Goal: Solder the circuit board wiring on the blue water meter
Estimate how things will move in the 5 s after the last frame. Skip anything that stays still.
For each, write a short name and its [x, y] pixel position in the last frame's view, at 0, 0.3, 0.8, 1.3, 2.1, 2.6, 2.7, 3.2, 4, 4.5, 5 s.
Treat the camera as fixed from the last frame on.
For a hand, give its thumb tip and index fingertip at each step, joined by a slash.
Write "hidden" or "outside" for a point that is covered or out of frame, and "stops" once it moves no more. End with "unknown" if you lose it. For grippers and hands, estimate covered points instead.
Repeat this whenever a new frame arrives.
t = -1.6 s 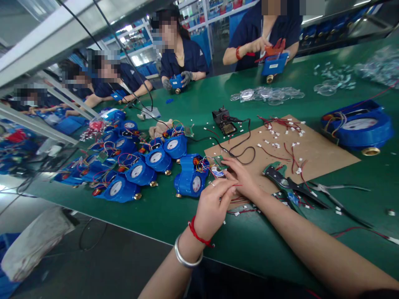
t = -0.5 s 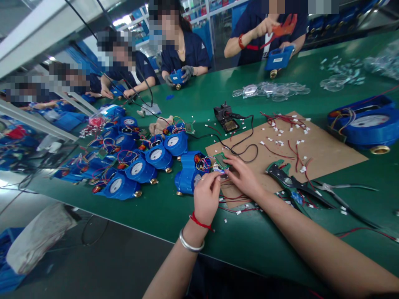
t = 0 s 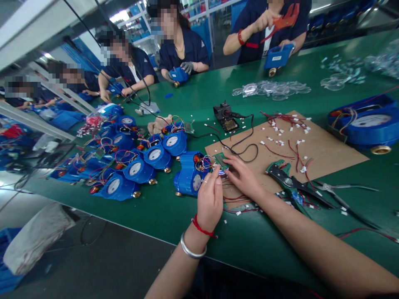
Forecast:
black soldering iron: [237, 115] [237, 115] [237, 115] [237, 115] [237, 115] [237, 115] [236, 116] [254, 119] [284, 201] [282, 207] [282, 208]
left hand: [220, 180]/[222, 166] [218, 178]/[218, 170] [215, 176]/[216, 174] [221, 171]/[221, 173] [217, 172]/[219, 172] stops
right hand: [227, 172]/[223, 161] [227, 172]/[223, 161] [227, 172]/[223, 161] [227, 171]/[223, 161] [228, 169]/[227, 151] [230, 121]/[234, 117] [225, 120]/[230, 114] [238, 119]/[243, 113] [263, 199]/[268, 195] [259, 205]/[263, 198] [259, 205]/[262, 199]

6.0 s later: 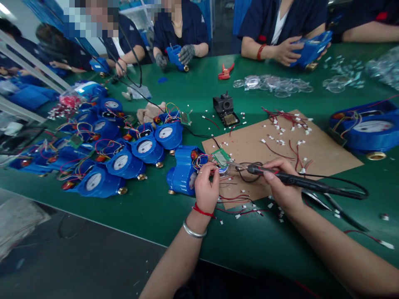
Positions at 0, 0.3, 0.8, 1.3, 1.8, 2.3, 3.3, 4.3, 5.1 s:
black soldering iron: [288, 179] [283, 178] [280, 178] [280, 179] [275, 181] [224, 182] [237, 173] [286, 170] [282, 170]
right hand: [262, 172]/[264, 170] [259, 174]/[261, 172] [256, 175]/[259, 172] [256, 175]/[259, 172] [257, 176]/[255, 166] [218, 185]/[212, 176] [230, 173]/[228, 159] [262, 166]/[263, 167] [257, 167]/[258, 168]

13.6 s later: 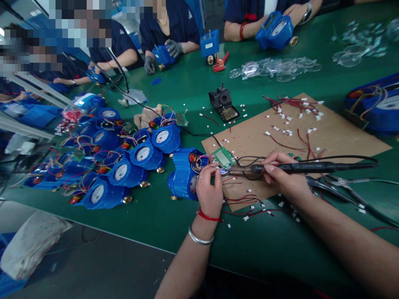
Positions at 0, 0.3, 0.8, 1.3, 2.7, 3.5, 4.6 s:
black soldering iron: [293, 168] [296, 167] [294, 167] [292, 167] [294, 167] [299, 151] [234, 102]
right hand: [264, 165]/[265, 166] [266, 163]/[267, 164] [263, 165]/[265, 166] [262, 165]/[264, 166] [265, 165]/[266, 165] [277, 142]/[276, 139] [222, 111]/[223, 109]

